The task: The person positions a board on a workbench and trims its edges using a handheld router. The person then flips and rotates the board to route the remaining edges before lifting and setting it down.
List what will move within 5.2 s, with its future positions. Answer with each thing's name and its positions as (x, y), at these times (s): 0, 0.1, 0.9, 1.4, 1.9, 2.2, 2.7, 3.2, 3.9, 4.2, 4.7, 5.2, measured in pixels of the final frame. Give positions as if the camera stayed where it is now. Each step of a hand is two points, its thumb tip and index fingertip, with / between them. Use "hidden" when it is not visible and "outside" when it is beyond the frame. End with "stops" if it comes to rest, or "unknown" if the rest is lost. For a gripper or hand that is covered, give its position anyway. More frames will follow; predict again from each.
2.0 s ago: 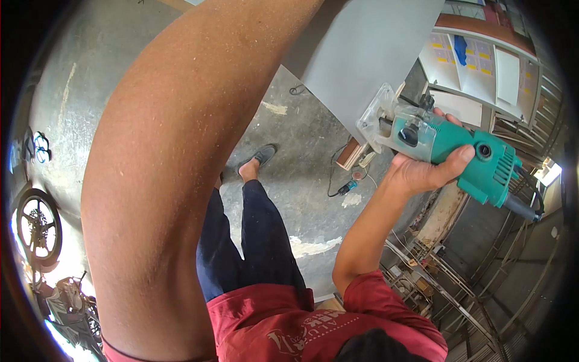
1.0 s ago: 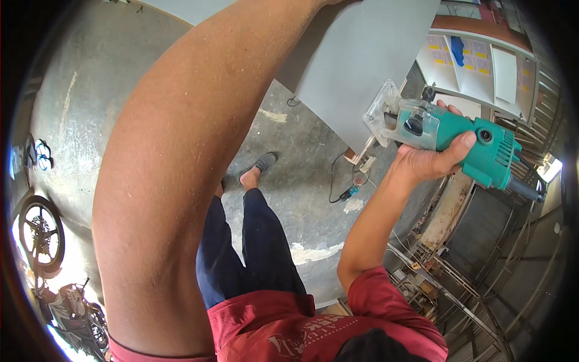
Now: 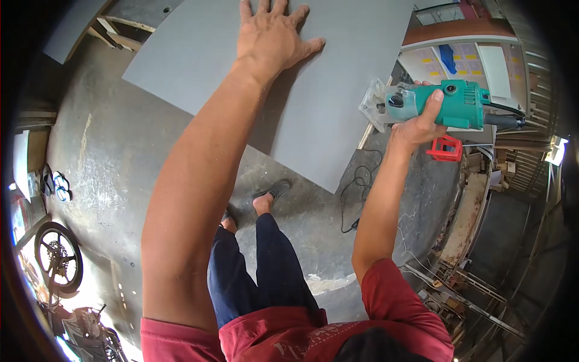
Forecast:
teal handheld trim router: (432, 103) (427, 105) (423, 75) (415, 59) (418, 59) (415, 84) (401, 97) (391, 64) (388, 52) (382, 52) (385, 59) (384, 61)
left hand: (321, 39)/(302, 5) (319, 40)/(300, 6) (276, 62)/(254, 26) (241, 104)/(221, 65) (238, 124)/(211, 78) (308, 136)/(310, 89) (257, 14)/outside outside outside (212, 15)/outside (175, 72)/(163, 47) (147, 148)/(132, 117)
right hand: (437, 93)/(436, 86) (433, 93)/(432, 86) (423, 63)/(421, 60) (413, 47)/(415, 47) (415, 44)/(418, 42) (416, 71)/(421, 67) (393, 86)/(399, 78) (388, 47)/(397, 44) (388, 37)/(393, 35) (381, 38)/(386, 38) (382, 42)/(385, 39) (383, 43)/(393, 39)

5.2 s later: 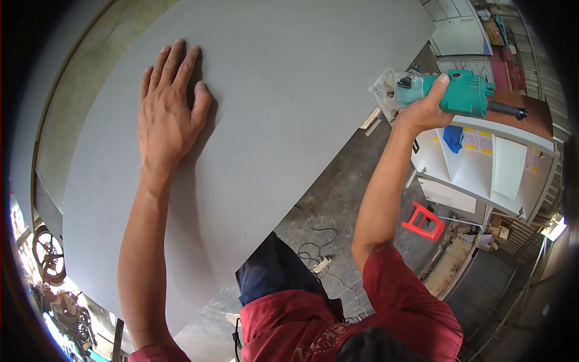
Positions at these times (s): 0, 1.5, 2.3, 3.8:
teal handheld trim router: (439, 92) (436, 89) (432, 88) (355, 273)
left hand: (194, 83)/(194, 46) (242, 60)/(226, 26) (189, 135)/(173, 93) (301, 182)/(301, 145)
right hand: (445, 76)/(449, 77) (441, 76)/(440, 75) (439, 74)/(439, 73) (351, 270)/(358, 267)

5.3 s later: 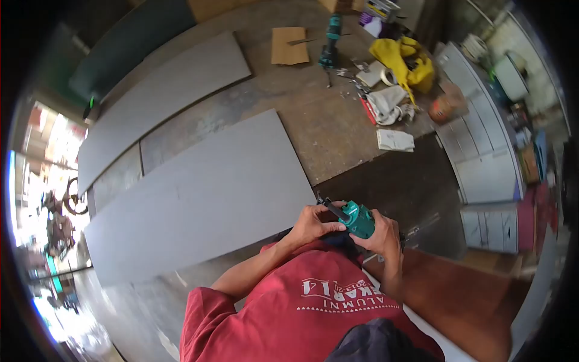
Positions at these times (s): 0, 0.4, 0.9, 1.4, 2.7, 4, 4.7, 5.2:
teal handheld trim router: (364, 223) (382, 167) (342, 128) (330, 141) hidden hidden hidden hidden
wide grey laminated board: (190, 204) (190, 204) (190, 204) (190, 204) (140, 233) (103, 326) (68, 292) (80, 322)
left hand: (343, 227)/(345, 207) (348, 219)/(341, 207) (346, 292)/(343, 292) (317, 290)/(320, 284) (139, 296)/(145, 295) (139, 317)/(139, 307) outside/(97, 357) outside/(112, 354)
right hand: (353, 234)/(368, 216) (378, 180)/(373, 161) (343, 127)/(334, 131) (336, 149)/(316, 140) (135, 195)/(133, 184) (117, 354)/(115, 354) (113, 358)/(111, 353) (127, 358)/(124, 346)

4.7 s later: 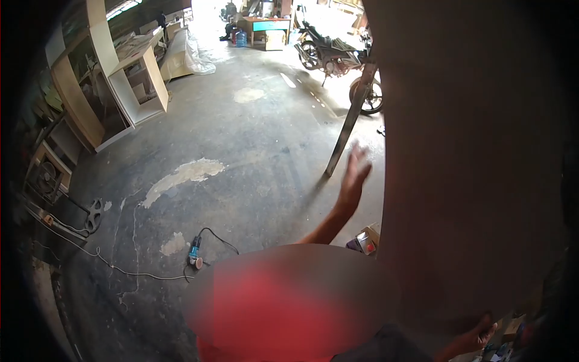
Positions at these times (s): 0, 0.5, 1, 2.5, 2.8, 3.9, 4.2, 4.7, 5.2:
wide grey laminated board: (461, 181) (458, 200) (440, 282) (424, 258) (430, 265) (430, 259) (433, 255) (426, 248) (427, 243)
left hand: (367, 160)/(361, 146) (372, 215)/(378, 209) (425, 223)/(413, 215) (467, 229)/(460, 225) (466, 235)/(469, 228) (381, 140)/(372, 143) (385, 147)/(378, 149) (385, 163)/(381, 163) (385, 163)/(380, 165)
right hand: (487, 315)/(493, 319) (468, 322)/(472, 317) (420, 326)/(418, 320) (416, 281)/(406, 271) (418, 277)/(410, 270) (434, 314)/(427, 314) (442, 322)/(435, 321) (439, 326)/(427, 330) (434, 296)/(427, 298)

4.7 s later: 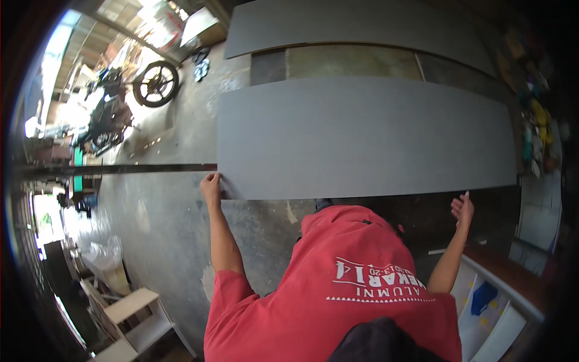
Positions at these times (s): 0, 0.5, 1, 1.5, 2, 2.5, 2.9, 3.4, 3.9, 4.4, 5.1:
teal handheld trim router: (528, 142) (528, 142) (528, 142) (528, 142) (528, 142) (528, 142) (528, 138) (526, 136) (530, 175) (466, 264) (222, 278)
wide grey laminated board: (362, 138) (353, 136) (414, 123) (368, 132) stops
left hand: (219, 173)/(219, 173) (219, 176)/(221, 181) (266, 143)/(260, 134) (403, 171)/(403, 152) (430, 130)/(420, 113) (473, 133)/(471, 123) (472, 208)/(466, 208) (460, 240)/(458, 240) (454, 255)/(449, 250) (457, 303)/(445, 279) (223, 306)/(222, 271)
right hand: (467, 190)/(459, 196) (430, 186)/(425, 189) (436, 175)/(431, 180) (410, 264)/(405, 266) (451, 245)/(447, 247) (523, 191)/(522, 191) (530, 133)/(534, 135) (526, 134)/(531, 129) (537, 175)/(530, 166) (484, 271)/(455, 268) (211, 290)/(192, 264)

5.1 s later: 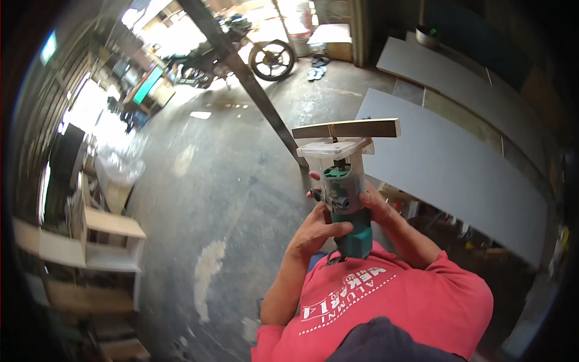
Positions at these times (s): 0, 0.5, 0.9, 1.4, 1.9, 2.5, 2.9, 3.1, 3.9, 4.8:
teal handheld trim router: (346, 204) (360, 101) (385, 114) (387, 134) (358, 118) (308, 69) (311, 64) (319, 71) (353, 65) hidden
left hand: (347, 226)/(349, 197) (352, 95)/(364, 108) (378, 104)/(388, 122) (380, 110)/(373, 138) (346, 40)/(340, 44) (300, 63)/(296, 70) (310, 56)/(305, 60) (337, 75)/(334, 78) (414, 126)/(428, 138) unknown
right hand: (362, 191)/(326, 171) (309, 159)/(324, 154) (358, 164)/(373, 170) (375, 139)/(385, 155) (359, 100)/(367, 126) (313, 60)/(319, 81) (318, 57)/(320, 71) (324, 58)/(325, 68) (362, 62)/(354, 74) unknown

